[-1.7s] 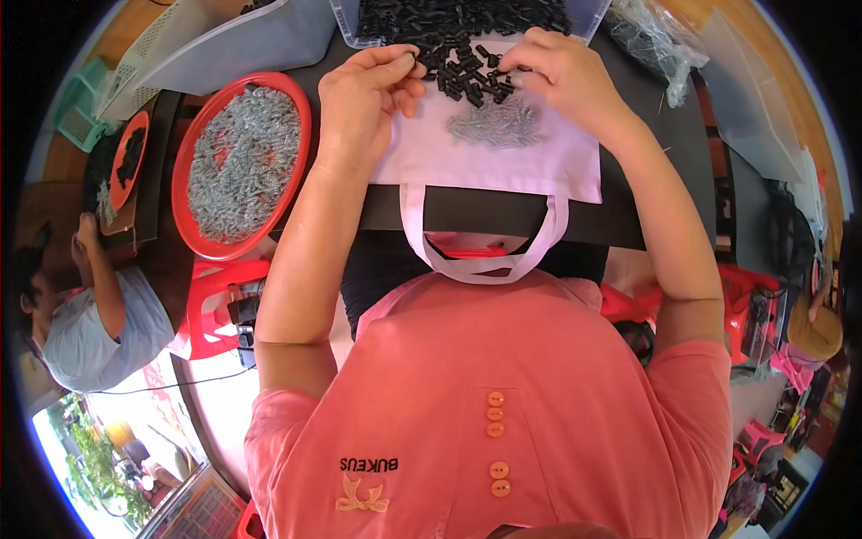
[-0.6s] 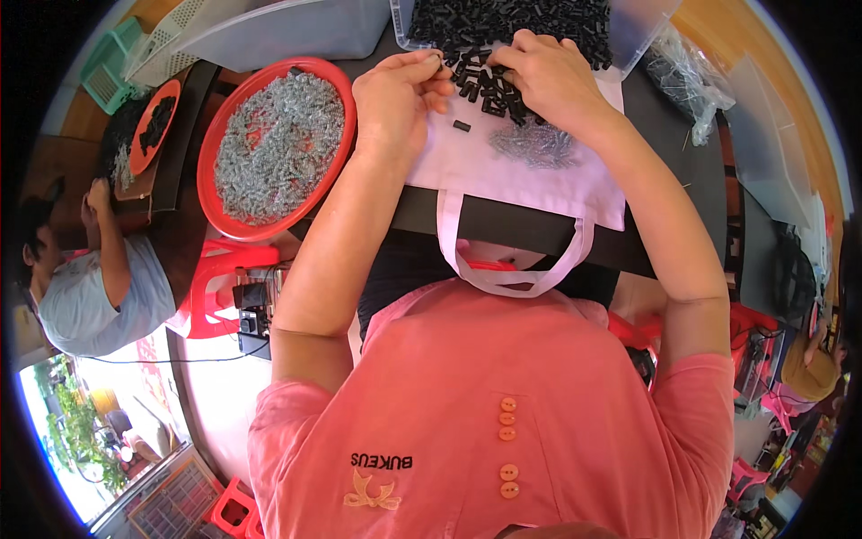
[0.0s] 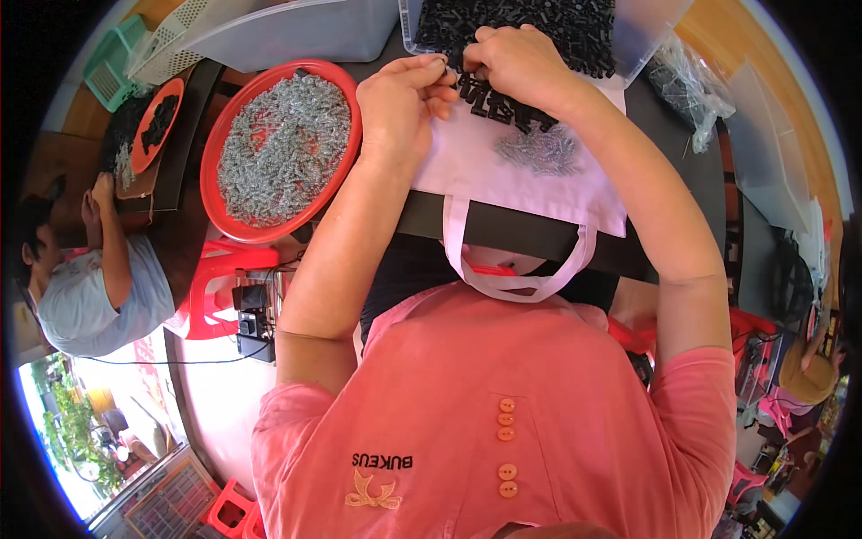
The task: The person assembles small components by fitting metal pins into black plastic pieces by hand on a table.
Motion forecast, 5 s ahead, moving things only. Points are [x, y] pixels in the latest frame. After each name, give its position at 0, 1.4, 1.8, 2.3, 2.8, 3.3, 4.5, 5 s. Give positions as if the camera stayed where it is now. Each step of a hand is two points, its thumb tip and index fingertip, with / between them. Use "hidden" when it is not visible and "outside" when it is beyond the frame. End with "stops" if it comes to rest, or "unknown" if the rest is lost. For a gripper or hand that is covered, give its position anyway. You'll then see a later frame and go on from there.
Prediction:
small black plastic piece with metal spring: [447, 65] [495, 84] [493, 86] [501, 93] [498, 93] [495, 92] stops
left hand: [437, 62]/[439, 62] [489, 82]/[492, 78] [488, 86]/[491, 80] stops
right hand: [485, 70]/[479, 68] [499, 68]/[493, 64] [500, 75]/[497, 72] [503, 77]/[499, 78] [503, 75]/[494, 76] [500, 78]/[490, 78] [496, 77]/[486, 71] [497, 79]/[488, 72]

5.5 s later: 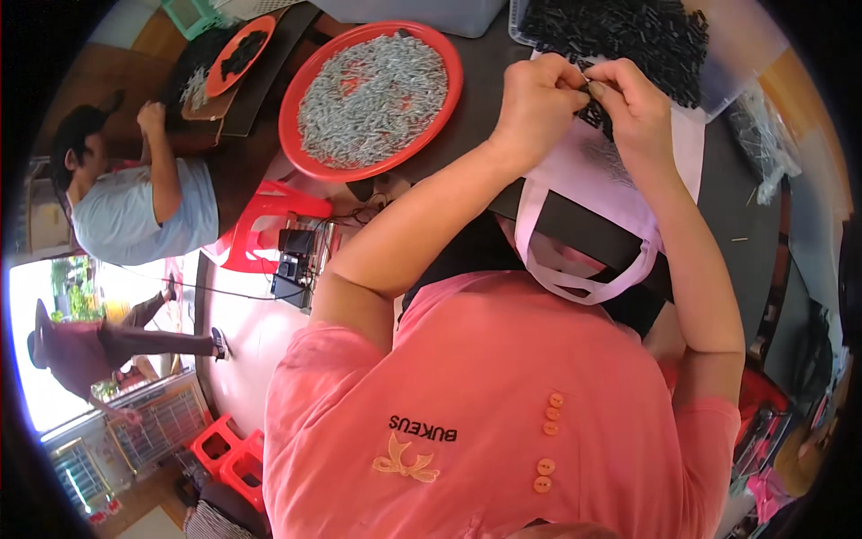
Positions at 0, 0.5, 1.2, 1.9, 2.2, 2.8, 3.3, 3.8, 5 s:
small black plastic piece: hidden hidden hidden hidden hidden [655, 109] [632, 84] hidden hidden
left hand: [582, 95]/[580, 87] [587, 92]/[584, 84] [580, 85]/[579, 79] [581, 87]/[586, 93] [579, 85]/[583, 90] outside [620, 75]/[630, 76] [523, 52]/[531, 54] [582, 96]/[587, 80]
right hand: [596, 85]/[593, 75] [599, 83]/[592, 69] [591, 76]/[583, 71] [578, 99]/[595, 89] [572, 99]/[597, 95] [662, 112]/[660, 103] [636, 94]/[644, 94] [605, 169]/[612, 166] [623, 130]/[619, 120]

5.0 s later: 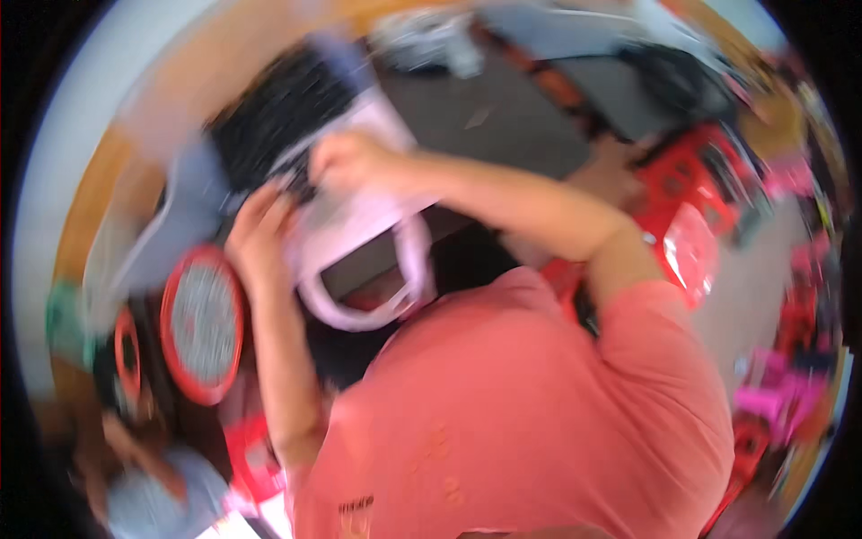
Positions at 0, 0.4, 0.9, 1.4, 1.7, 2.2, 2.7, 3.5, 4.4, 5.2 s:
small black plastic piece: hidden [286, 194] [280, 197] [285, 194] [278, 194] [279, 194] [283, 194] [287, 166] [297, 172] [299, 179]
small black plastic piece: hidden hidden hidden hidden [330, 134] hidden hidden [281, 154] [289, 167] [293, 175]
left hand: [283, 201]/[278, 187] [282, 200]/[282, 189] [278, 201]/[264, 183] [278, 200]/[282, 190] [270, 201]/[276, 194] [274, 200]/[278, 192] [277, 200]/[280, 193] [281, 172]/[288, 168] [294, 173]/[297, 170] [299, 185]/[296, 181]
right hand: [322, 186]/[317, 182] [288, 174]/[285, 177] [286, 192]/[277, 191] [284, 197]/[278, 192] [331, 124]/[328, 120] [345, 127]/[345, 120] [352, 122]/[350, 120] [281, 148]/[278, 154] [293, 162]/[292, 161] [298, 170]/[291, 171]

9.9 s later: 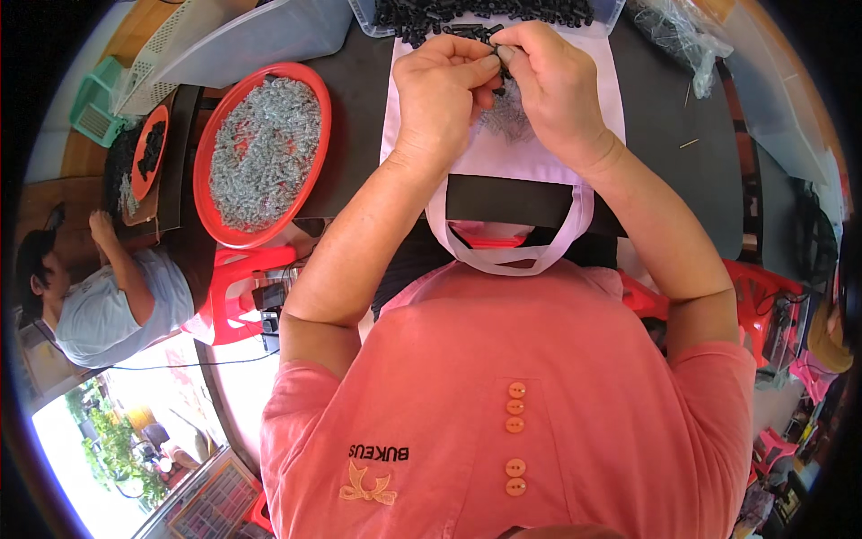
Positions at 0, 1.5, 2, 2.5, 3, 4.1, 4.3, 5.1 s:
left hand: [495, 58]/[494, 58] [487, 42]/[484, 47] outside [494, 92]/[497, 78] [485, 89]/[484, 77] [447, 121]/[447, 103] [448, 120]/[447, 105] [455, 114]/[455, 102]
right hand: [510, 51]/[504, 39] [501, 63]/[507, 36] [539, 28]/[545, 27] [532, 57]/[527, 53] [537, 124]/[530, 118] [545, 127]/[535, 123] [535, 131]/[528, 126] [539, 137]/[531, 128]

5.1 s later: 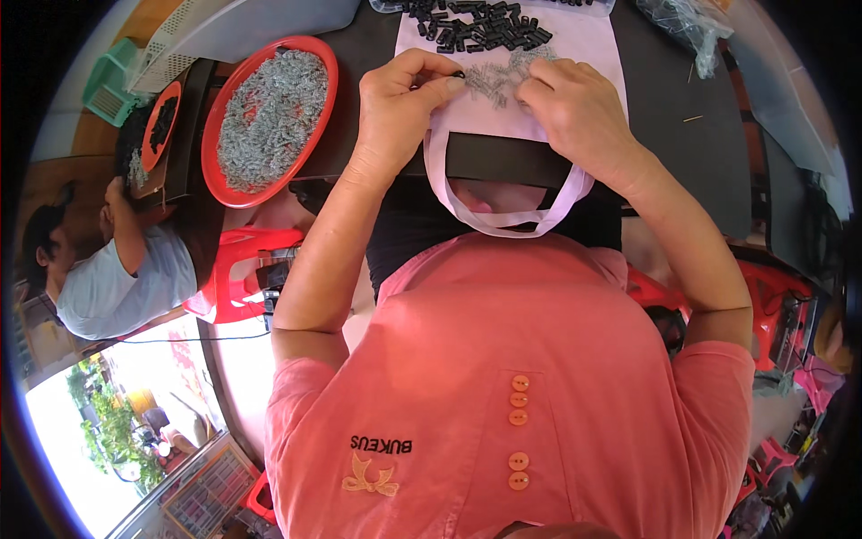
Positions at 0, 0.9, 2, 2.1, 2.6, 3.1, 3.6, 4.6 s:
small black plastic piece: [458, 74] [496, 75] [450, 55] [451, 54] [451, 54] [456, 56] [479, 45] [497, 26]
small metal spring pin: hidden [501, 75] [456, 58] [457, 57] [457, 57] [463, 59] hidden hidden
small black plastic piece: hidden hidden hidden hidden hidden [471, 25] [474, 33] [498, 19]
left hand: [456, 82]/[456, 71] [493, 84]/[493, 73] [447, 62]/[449, 53] [449, 62]/[448, 54] [453, 60]/[450, 55] [458, 61]/[457, 55] [475, 47]/[477, 43] [497, 28]/[496, 28]
right hand: [539, 106]/[531, 97] [509, 71]/[503, 63] [492, 27]/[488, 21] [495, 25]/[490, 20] [499, 24]/[493, 20] [486, 25]/[480, 17] [483, 33]/[473, 27] [501, 47]/[505, 21]

